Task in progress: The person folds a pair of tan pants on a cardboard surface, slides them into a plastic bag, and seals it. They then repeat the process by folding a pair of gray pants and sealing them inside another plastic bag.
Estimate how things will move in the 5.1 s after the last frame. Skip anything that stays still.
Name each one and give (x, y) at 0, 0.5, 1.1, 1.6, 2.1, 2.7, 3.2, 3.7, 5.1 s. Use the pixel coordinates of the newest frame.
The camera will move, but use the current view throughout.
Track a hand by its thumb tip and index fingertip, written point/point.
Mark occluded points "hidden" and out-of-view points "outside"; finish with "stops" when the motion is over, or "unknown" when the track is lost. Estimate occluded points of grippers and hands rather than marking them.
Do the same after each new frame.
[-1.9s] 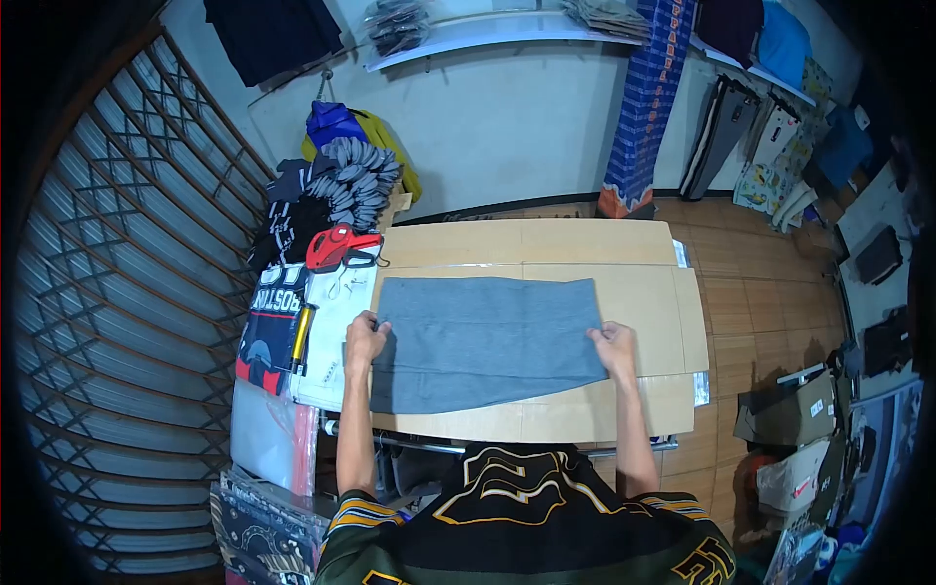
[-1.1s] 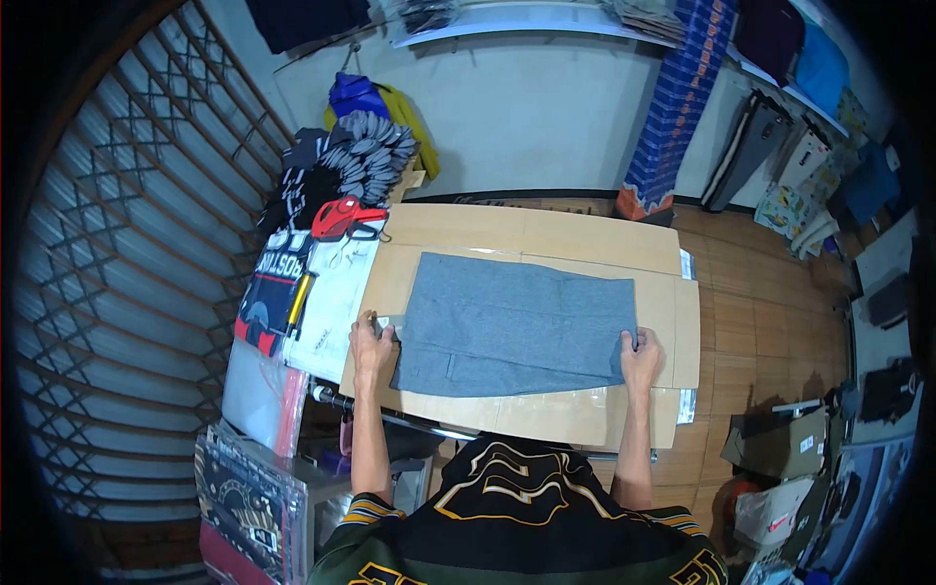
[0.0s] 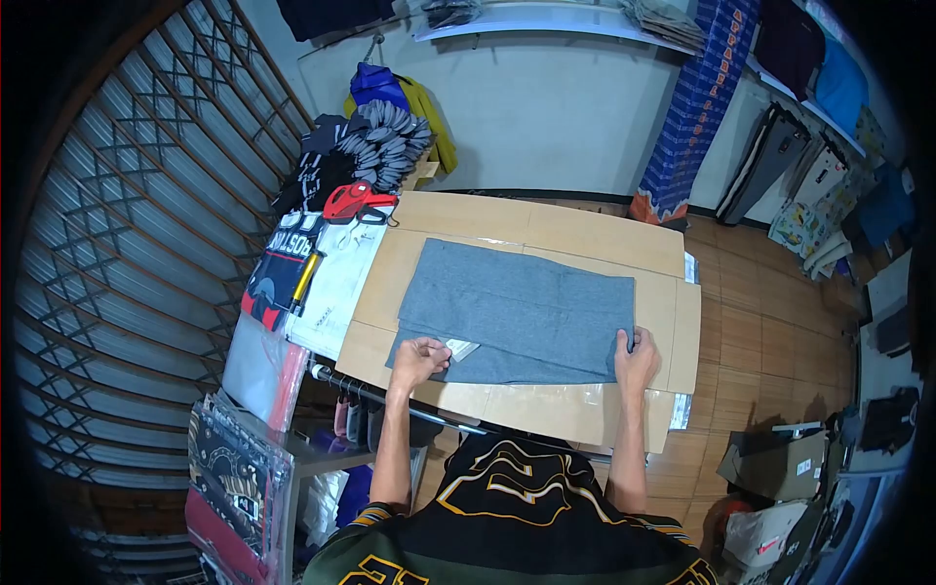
gray pants: (518, 314) (520, 317) (510, 319) (502, 315) (502, 315) (509, 310) (490, 312) (420, 354) (445, 309)
cardboard folding board: (526, 313) (526, 313) (526, 313) (526, 313) (534, 315) (539, 313) (541, 308) (497, 296) (530, 313)
left hand: (448, 350)/(444, 352) (426, 318)/(412, 296) (418, 299)/(407, 293) (442, 300)/(431, 275) (523, 306)/(519, 267) (500, 343)/(501, 301) (414, 295)/(406, 269) (387, 296)/(392, 294) (439, 318)/(412, 286)
right hand: (624, 332)/(636, 328) (623, 332)/(635, 328) (620, 331)/(632, 326) (642, 338)/(661, 337) (665, 370)/(701, 377) (701, 408)/(687, 369) (623, 374)/(588, 334) (436, 341)/(457, 321) (455, 276)/(466, 261)

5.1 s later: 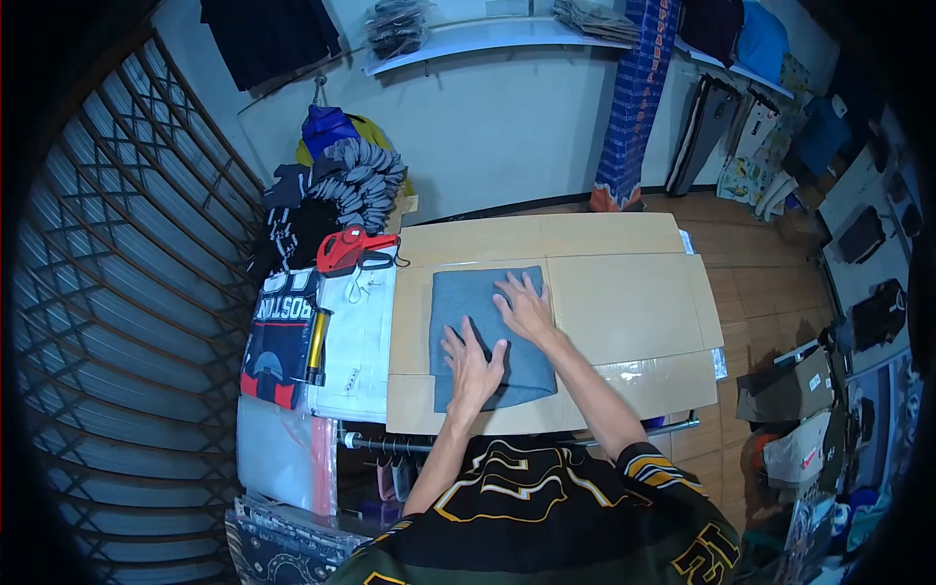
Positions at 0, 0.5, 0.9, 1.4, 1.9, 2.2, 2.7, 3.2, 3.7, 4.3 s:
gray pants: (491, 336) (479, 321) (484, 317) (491, 312) stops
clear plastic zip bag: hidden hidden hidden hidden (273, 457) (273, 457) (273, 456) (319, 444) (541, 349) (642, 322)
left hand: (501, 344)/(460, 320) (516, 294)/(480, 268) unknown
right hand: (499, 299)/(503, 283) (535, 335)/(544, 317) (632, 351)/(625, 347) (602, 342)/(606, 336) (589, 325)/(599, 312) (577, 306)/(584, 299) (576, 308)/(582, 302) (585, 320)/(585, 311) (662, 308)/(661, 297) (689, 296)/(686, 274)

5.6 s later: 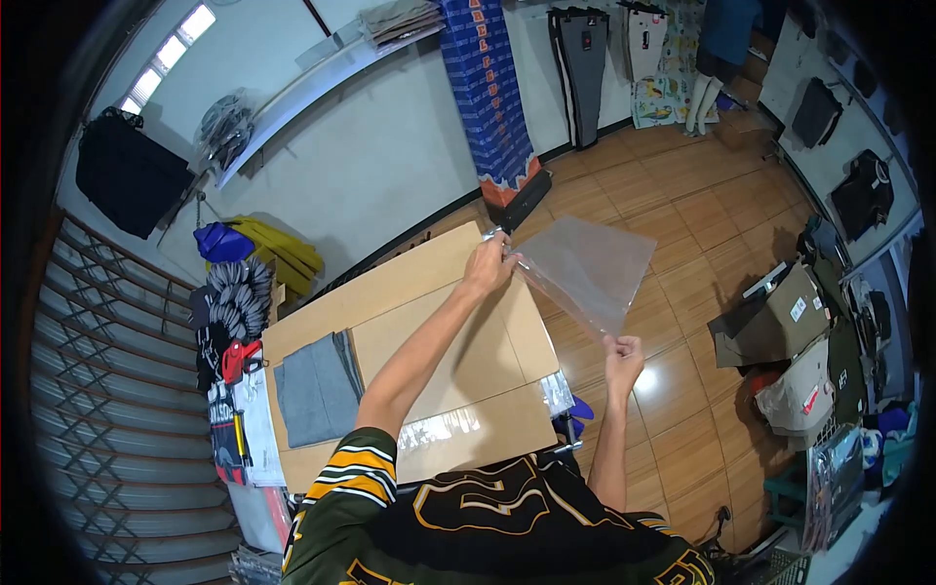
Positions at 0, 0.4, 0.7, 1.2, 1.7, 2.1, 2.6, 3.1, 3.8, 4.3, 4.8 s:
gray pants: (317, 389) (317, 389) (317, 389) (317, 389) (317, 389) (317, 389) (317, 389) (328, 391) (355, 372) (361, 370) (348, 376)
clear plastic zip bag: (588, 271) (561, 299) (546, 304) (510, 325) (466, 349) (442, 367) (407, 381) (411, 374) (404, 378) (405, 382) (412, 382)
left hand: (518, 257)/(507, 247) (518, 250)/(506, 249) (508, 251)/(499, 252) (472, 269)/(470, 267) (395, 310)/(395, 304) (372, 322)/(375, 313) (324, 355)/(323, 331) (349, 401)/(339, 360) (384, 381)/(381, 340) (381, 356)/(372, 328) (382, 425)/(374, 388)
right hand: (608, 337)/(618, 342) (569, 351)/(584, 351) (561, 365)/(572, 367) (517, 394)/(528, 396) (436, 421)/(446, 423) (402, 432)/(412, 437) (392, 423)/(401, 422) (382, 378)/(390, 378) (381, 388)/(386, 383) (395, 418)/(396, 407) (396, 427)/(401, 416)

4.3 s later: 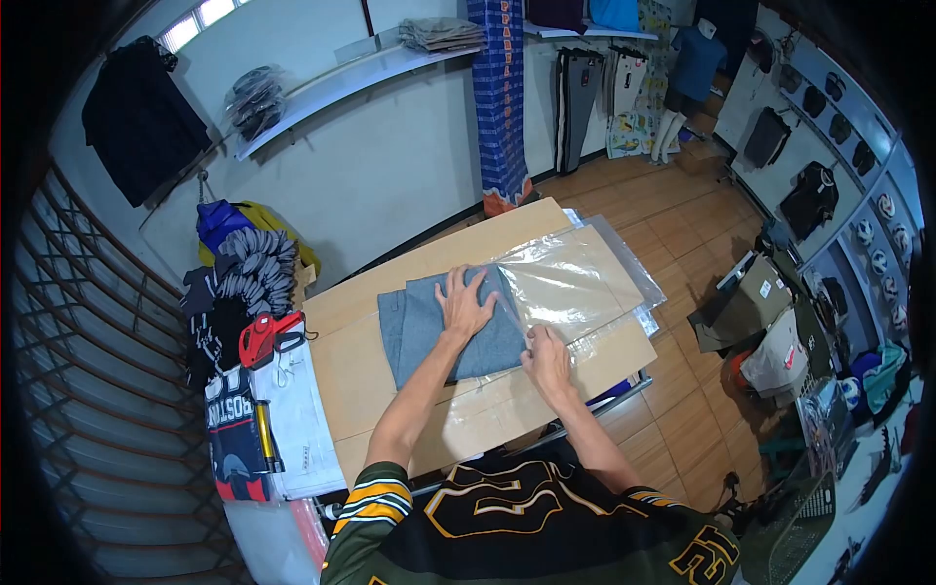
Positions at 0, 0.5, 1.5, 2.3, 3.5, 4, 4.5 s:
gray pants: (456, 325) (452, 326) (513, 312) (585, 274) (630, 254) (709, 194) (602, 253)
clear plastic zip bag: (576, 285) (576, 289) (571, 286) (580, 278) (622, 258) (709, 194) (603, 264)
left hand: (496, 298)/(483, 272) (508, 364)/(498, 325) (483, 343)/(464, 321) (553, 345)/(537, 297) (532, 324)/(508, 308) (540, 320)/(521, 303) (530, 327)/(506, 322)
right hand: (531, 348)/(534, 335) (526, 362)/(532, 348) (524, 359)/(529, 358) (651, 286)/(653, 286) (669, 235)/(666, 232) (731, 172)/(728, 167) (638, 210)/(621, 200)

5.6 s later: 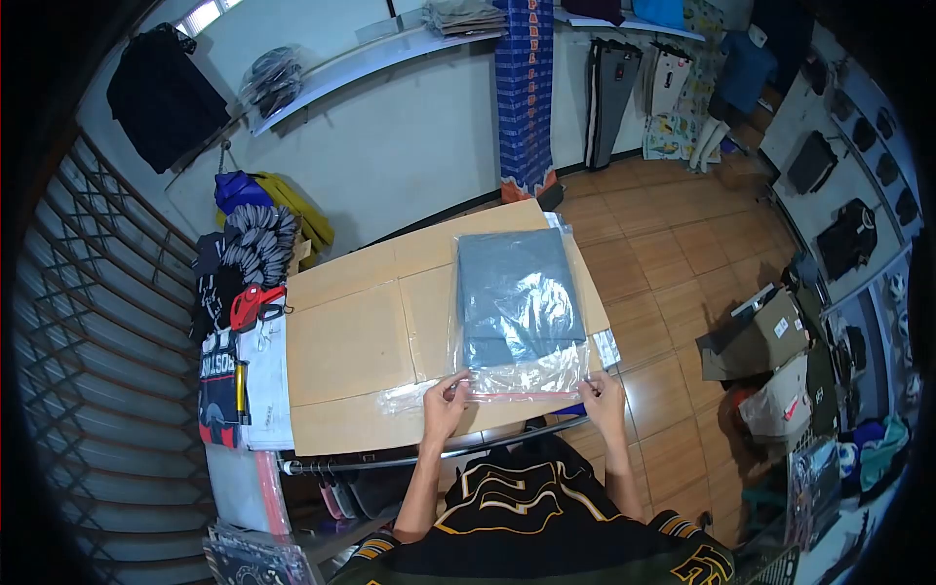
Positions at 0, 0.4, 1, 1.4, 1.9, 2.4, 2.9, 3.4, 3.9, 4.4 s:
gray pants: (519, 295) (517, 310) stops
clear plastic zip bag: (519, 312) (511, 328) (509, 332) stops
left hand: (466, 385)/(466, 372) (435, 400)/(426, 384) (431, 398)/(423, 388) (435, 399)/(426, 389) (434, 398)/(427, 391) (438, 398)/(431, 392) (440, 400)/(428, 390) (444, 401)/(431, 392) (448, 403)/(435, 391) (453, 404)/(441, 391)
right hand: (581, 384)/(586, 379) (576, 410)/(572, 413) (574, 408)/(570, 413) (568, 409)/(565, 412) (570, 406)/(562, 413) (565, 408)/(559, 414) (564, 408)/(559, 413) (563, 407)/(558, 413) (557, 410)/(552, 415) (551, 411)/(547, 413)

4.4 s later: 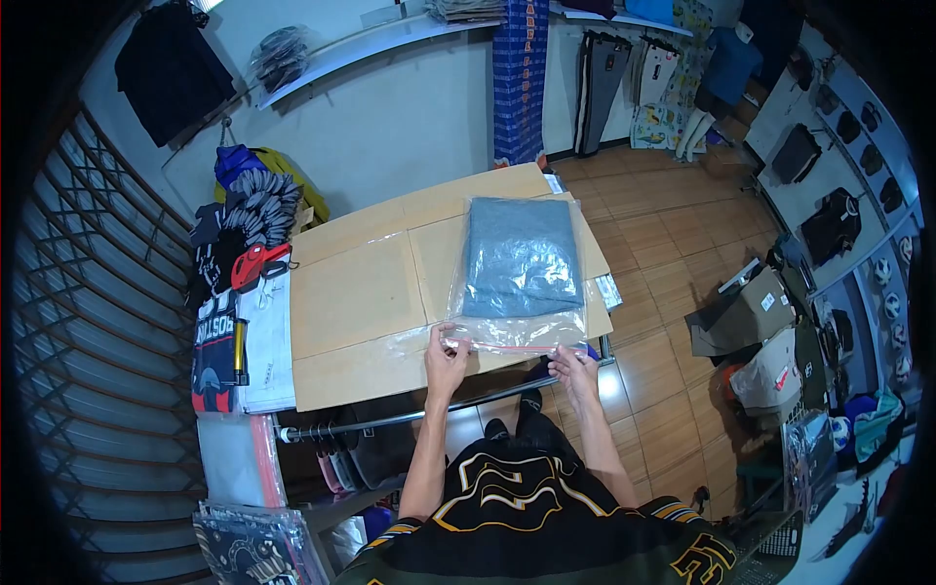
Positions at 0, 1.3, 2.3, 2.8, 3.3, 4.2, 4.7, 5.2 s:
gray pants: (522, 257) (522, 257) (522, 257) (522, 257) (522, 257) (524, 260) (620, 306) (716, 292)
clear plastic zip bag: (519, 273) (519, 274) (519, 276) (520, 275) (523, 274) (525, 275) (624, 317) (720, 299)
left hand: (467, 339)/(454, 328) (480, 341)/(471, 330) (492, 342)/(483, 330) (496, 342)/(489, 331) (486, 340)/(473, 328) (473, 285)/(448, 274) (602, 297)/(587, 288) (717, 274)/(702, 260)
right hand: (562, 345)/(558, 349) (546, 345)/(540, 352) (537, 342)/(532, 350) (531, 344)/(527, 350) (541, 344)/(538, 348) (571, 283)/(591, 271) (659, 343)/(661, 305) (745, 304)/(737, 304)

